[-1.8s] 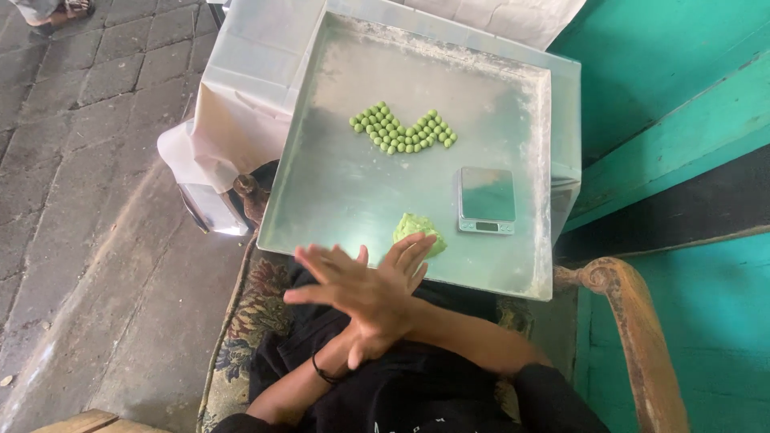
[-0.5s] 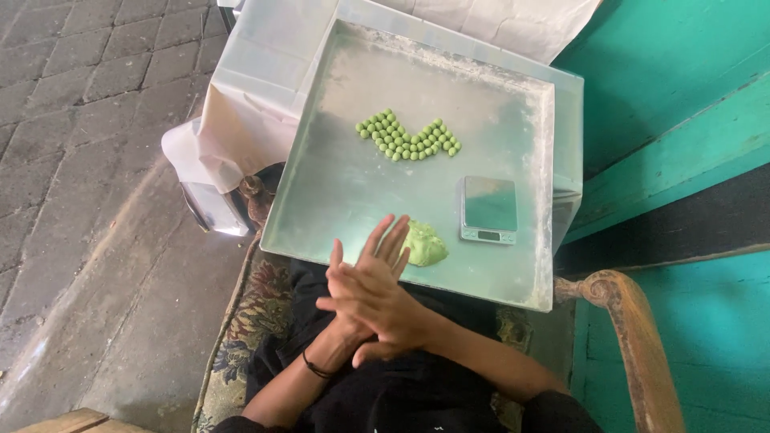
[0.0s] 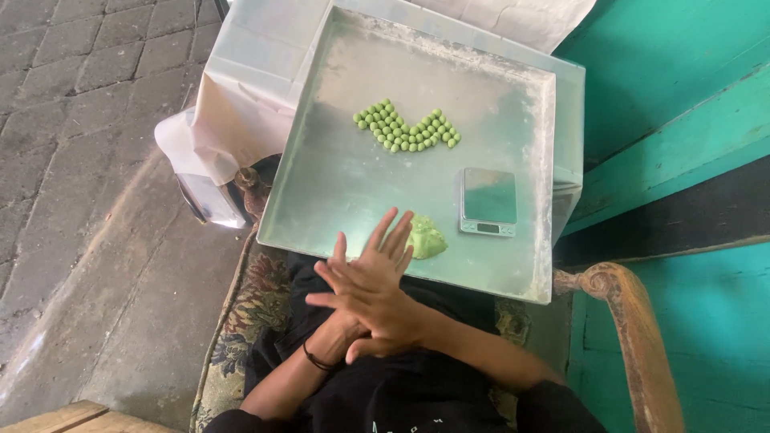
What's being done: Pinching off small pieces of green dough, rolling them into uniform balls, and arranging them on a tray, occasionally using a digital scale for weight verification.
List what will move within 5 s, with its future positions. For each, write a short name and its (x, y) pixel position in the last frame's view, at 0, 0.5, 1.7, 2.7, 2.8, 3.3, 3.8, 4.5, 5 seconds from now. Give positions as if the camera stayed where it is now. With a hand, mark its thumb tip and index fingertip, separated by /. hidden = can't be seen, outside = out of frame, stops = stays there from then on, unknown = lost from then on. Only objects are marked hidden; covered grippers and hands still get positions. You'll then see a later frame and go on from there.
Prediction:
left hand: (341, 234)/(395, 209) (347, 232)/(402, 215) (333, 227)/(391, 205) (331, 228)/(387, 209) (338, 235)/(393, 216) (343, 275)/(364, 225) (341, 223)/(395, 208) (346, 224)/(397, 211) (365, 235)/(420, 227)
right hand: (344, 362)/(309, 298) (342, 372)/(300, 297) (350, 338)/(330, 257) (348, 354)/(319, 273) (354, 324)/(334, 242) (350, 314)/(330, 235) (357, 315)/(336, 238) (330, 343)/(297, 262) (335, 350)/(293, 268)

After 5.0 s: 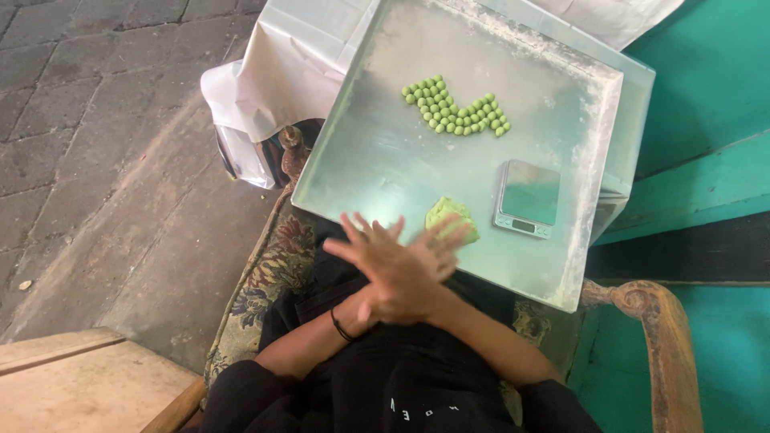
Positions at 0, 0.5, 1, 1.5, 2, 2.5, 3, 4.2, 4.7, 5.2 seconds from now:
small green dough ball: hidden hidden hidden hidden hidden (403, 240) (443, 216) (442, 135) stops
left hand: (404, 215)/(459, 216) (396, 214)/(452, 214) (404, 220)/(459, 222) (400, 210)/(457, 215) (411, 204)/(452, 218) (397, 208)/(428, 195) (441, 231)/(450, 206) (434, 226)/(435, 207) stops
right hand: (364, 324)/(330, 236) (367, 314)/(333, 231) (364, 311)/(333, 229) (367, 316)/(340, 230) (380, 262)/(381, 198) (402, 248)/(407, 233) (441, 215)/(442, 219) (443, 141)/(446, 133) (445, 137)/(449, 132) (473, 165)/(473, 157)

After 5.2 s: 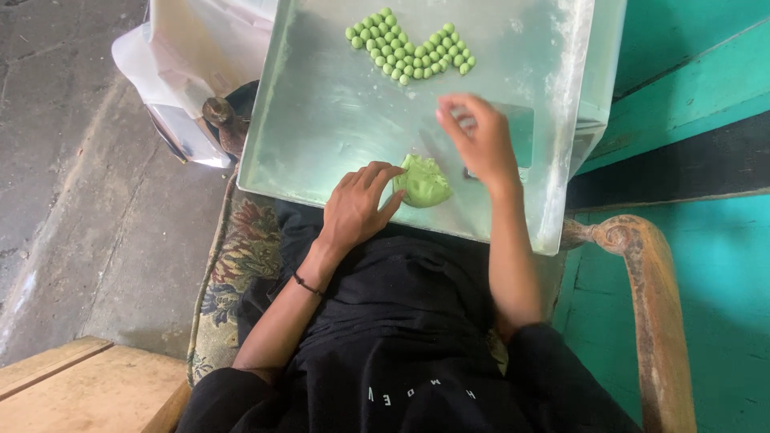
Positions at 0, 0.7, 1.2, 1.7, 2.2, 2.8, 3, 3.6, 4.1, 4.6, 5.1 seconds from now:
large green dough lump: (422, 182) (427, 184) (428, 198) (428, 200) (427, 201) (429, 199) stops
small green dough piece: hidden hidden hidden hidden hidden hidden hidden hidden (459, 192) (478, 180) (504, 134)
left hand: (403, 191)/(401, 172) (404, 197)/(405, 177) (412, 213)/(416, 177) (416, 216)/(421, 180) (416, 217)/(423, 182) (415, 215)/(420, 181) stops
right hand: (436, 114)/(436, 104) (428, 209)/(437, 188) (429, 206)/(437, 187) (441, 201)/(442, 192) (453, 198)/(449, 196) (444, 202)/(447, 194) (446, 200)/(451, 196) (456, 190)/(457, 193) (463, 185)/(460, 187) (498, 163)/(495, 162) (495, 149)/(494, 138)

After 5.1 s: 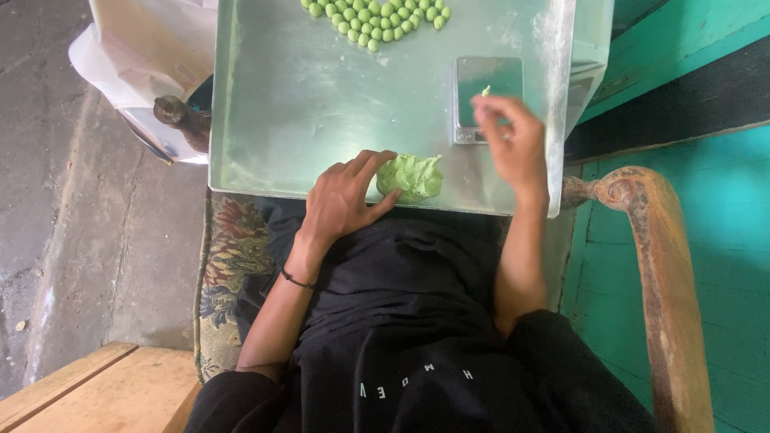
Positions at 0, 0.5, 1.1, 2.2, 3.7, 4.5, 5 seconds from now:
right hand: (476, 111)/(475, 99) (432, 168)/(430, 160) (446, 159)/(445, 159) (496, 96)/(495, 98) (441, 175)/(446, 174) (446, 164)/(444, 166) (511, 98)/(506, 94)

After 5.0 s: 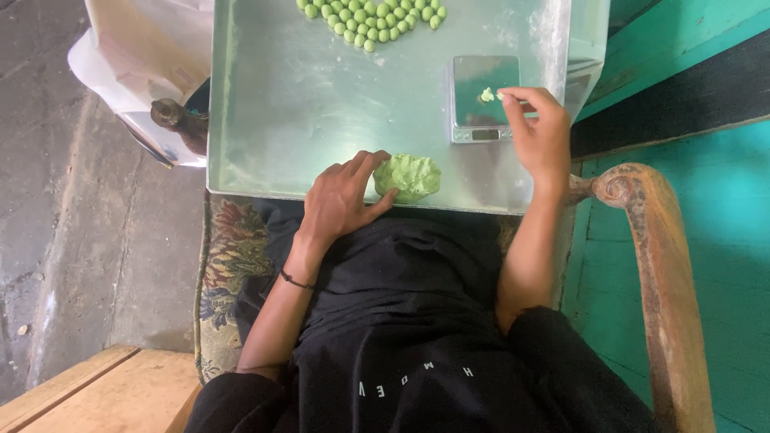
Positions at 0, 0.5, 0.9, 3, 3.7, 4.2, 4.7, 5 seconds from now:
large green dough lump: (407, 177) (407, 175) (408, 176) (418, 152) stops
small green dough piece: (486, 95) (486, 99) (448, 116) (351, 145) (337, 135) (336, 145) (344, 151) (346, 154)
left hand: (395, 194)/(388, 159) (397, 188)/(387, 160) (400, 192)/(391, 152) (351, 147)/(360, 134) (331, 143)/(330, 134) (337, 150)/(343, 138) (339, 150)/(337, 136) (342, 152)/(344, 127)
right hand: (507, 96)/(502, 91) (483, 106)/(491, 86) (446, 122)/(445, 109) unknown

